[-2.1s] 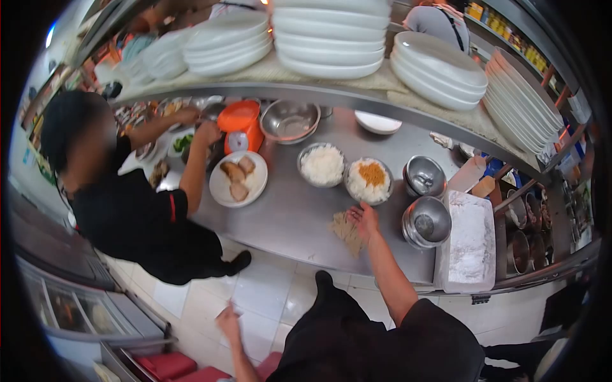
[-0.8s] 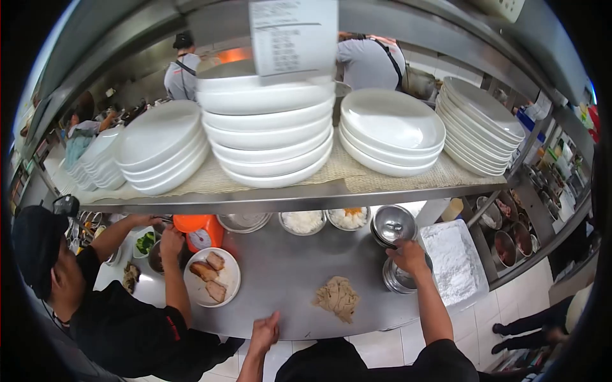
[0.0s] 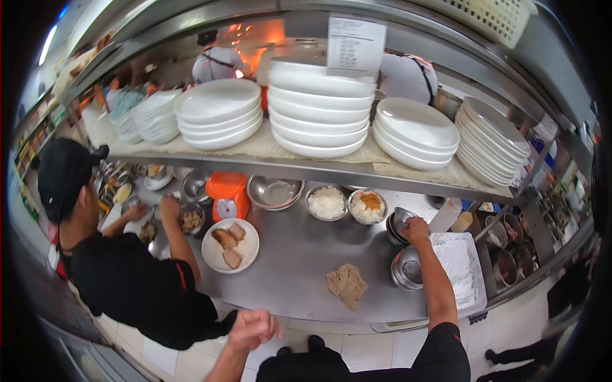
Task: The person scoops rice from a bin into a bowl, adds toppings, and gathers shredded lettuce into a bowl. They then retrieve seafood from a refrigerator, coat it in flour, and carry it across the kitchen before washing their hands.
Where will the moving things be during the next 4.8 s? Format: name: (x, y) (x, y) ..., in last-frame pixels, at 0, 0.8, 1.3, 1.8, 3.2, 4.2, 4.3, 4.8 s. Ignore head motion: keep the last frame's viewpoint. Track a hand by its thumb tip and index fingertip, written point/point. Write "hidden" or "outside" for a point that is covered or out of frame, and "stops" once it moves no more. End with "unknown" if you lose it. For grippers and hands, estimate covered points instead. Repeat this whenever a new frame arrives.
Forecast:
steel bowl: (403, 224) (389, 254) (354, 287) (324, 286) outside outside outside outside
left hand: (262, 323)/(262, 332) outside (285, 286)/(272, 300) (220, 355)/(211, 363) (320, 373)/(327, 373) outside outside outside
right hand: (403, 229)/(407, 225) (387, 286)/(394, 283) (341, 314)/(350, 312) (316, 310)/(323, 309) outside outside outside outside

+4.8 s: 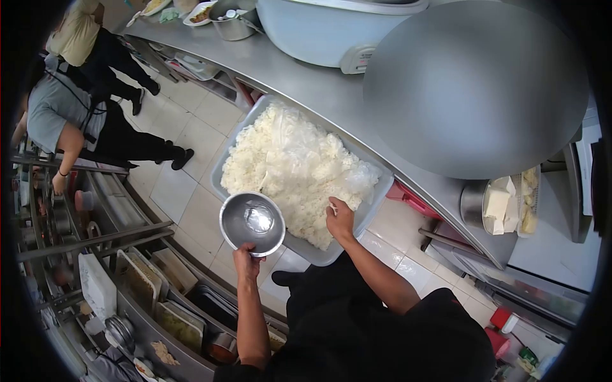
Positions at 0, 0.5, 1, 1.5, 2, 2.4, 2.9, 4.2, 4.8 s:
steel bowl: (252, 223) (231, 175) (215, 180) stops
left hand: (251, 240)/(255, 237) (236, 191)/(243, 193) (264, 207)/(268, 208) (307, 199)/(303, 203) (327, 209)/(320, 212) (300, 144)/(302, 157) (284, 133)/(264, 137) (309, 220)/(297, 215) (287, 226)/(284, 228)
right hand: (329, 204)/(330, 198) (270, 186)/(274, 170) (301, 182)/(303, 158) (304, 165)/(299, 164) (319, 149)/(312, 140) (343, 160)/(315, 158) (391, 182)/(361, 158) (323, 177)/(294, 191) (301, 191)/(286, 188)

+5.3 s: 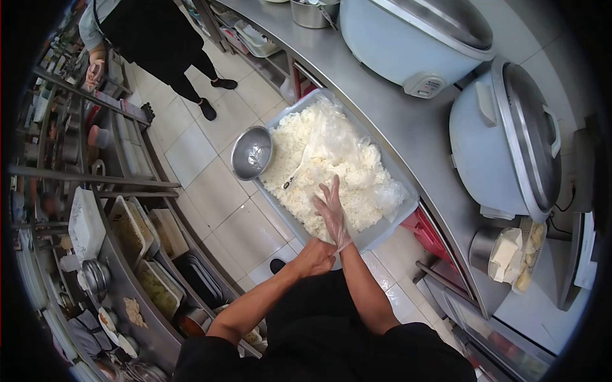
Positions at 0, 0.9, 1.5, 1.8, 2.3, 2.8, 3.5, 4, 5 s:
steel bowl: (251, 153) (256, 164) (323, 195) (324, 194) (306, 208) (294, 214) (321, 218) (316, 215) (326, 213)
left hand: (328, 252)/(324, 252) (251, 185)/(256, 182) (313, 211)/(306, 198) (314, 214)/(309, 197) (293, 228)/(292, 214) (281, 234)/(281, 221) (305, 230)/(303, 212) (300, 233)/(300, 218) (312, 228)/(306, 208)
right hand: (316, 196)/(329, 177) (358, 177)/(363, 168) (335, 181)/(341, 178) (333, 196)/(335, 186) (371, 183)/(383, 173) (332, 225)/(337, 210) (336, 221)/(341, 199) (372, 203)/(381, 185) (321, 214)/(329, 193)

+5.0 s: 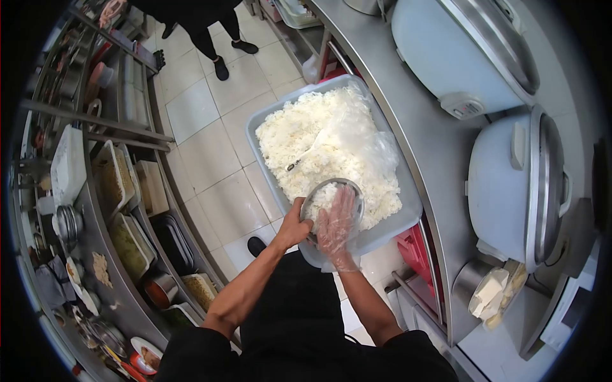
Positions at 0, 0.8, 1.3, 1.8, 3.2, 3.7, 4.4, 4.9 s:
steel bowl: (331, 208) (212, 252) hidden hidden (119, 365) (98, 292) stops
left hand: (309, 220)/(308, 197) (214, 275)/(216, 258) unknown
right hand: (325, 208)/(339, 187) (368, 192)/(370, 185) unknown

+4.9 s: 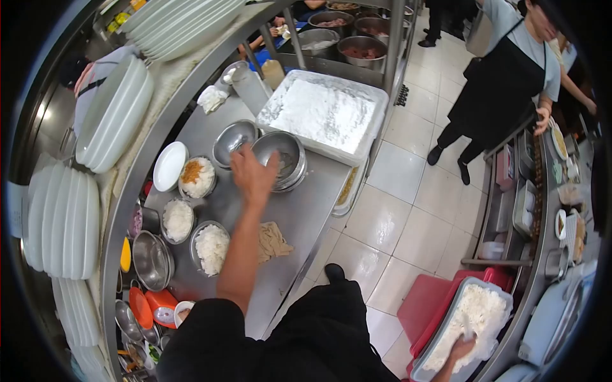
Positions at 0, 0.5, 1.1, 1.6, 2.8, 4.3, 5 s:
steel bowl: (279, 158) (254, 157) (272, 242) (217, 372) outside stops
crumpled tan cloth: (273, 243) (273, 243) (270, 232) (270, 255) hidden (276, 260) (276, 260)
left hand: (276, 155)/(259, 148) (228, 157)/(224, 159) (254, 260)/(249, 258) (210, 380)/(207, 379) (233, 381)/(236, 380) outside/(245, 378) outside
right hand: (459, 332)/(477, 329) (285, 254)/(278, 237) (265, 262)/(254, 244) (268, 272)/(259, 259) (220, 346)/(221, 344) outside outside

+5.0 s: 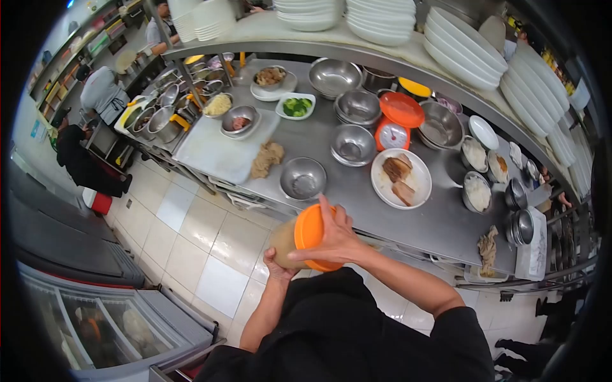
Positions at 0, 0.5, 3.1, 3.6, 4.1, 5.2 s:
steel bowl: (303, 179) (303, 179) (474, 176) (480, 189) stops
plastic tub of orange crumbs: (292, 243) (307, 256) hidden hidden (297, 272) (282, 265)
round orange lid: (316, 238) (354, 211) (357, 200) (357, 200) (342, 199) (293, 272)
left hand: (271, 245)/(292, 227) (275, 251)/(295, 239) unknown
right hand: (304, 254)/(322, 200) (353, 230)/(343, 181) (486, 190)/(486, 188) (490, 191)/(501, 192) (342, 217)/(336, 177) (306, 267)/(305, 261)

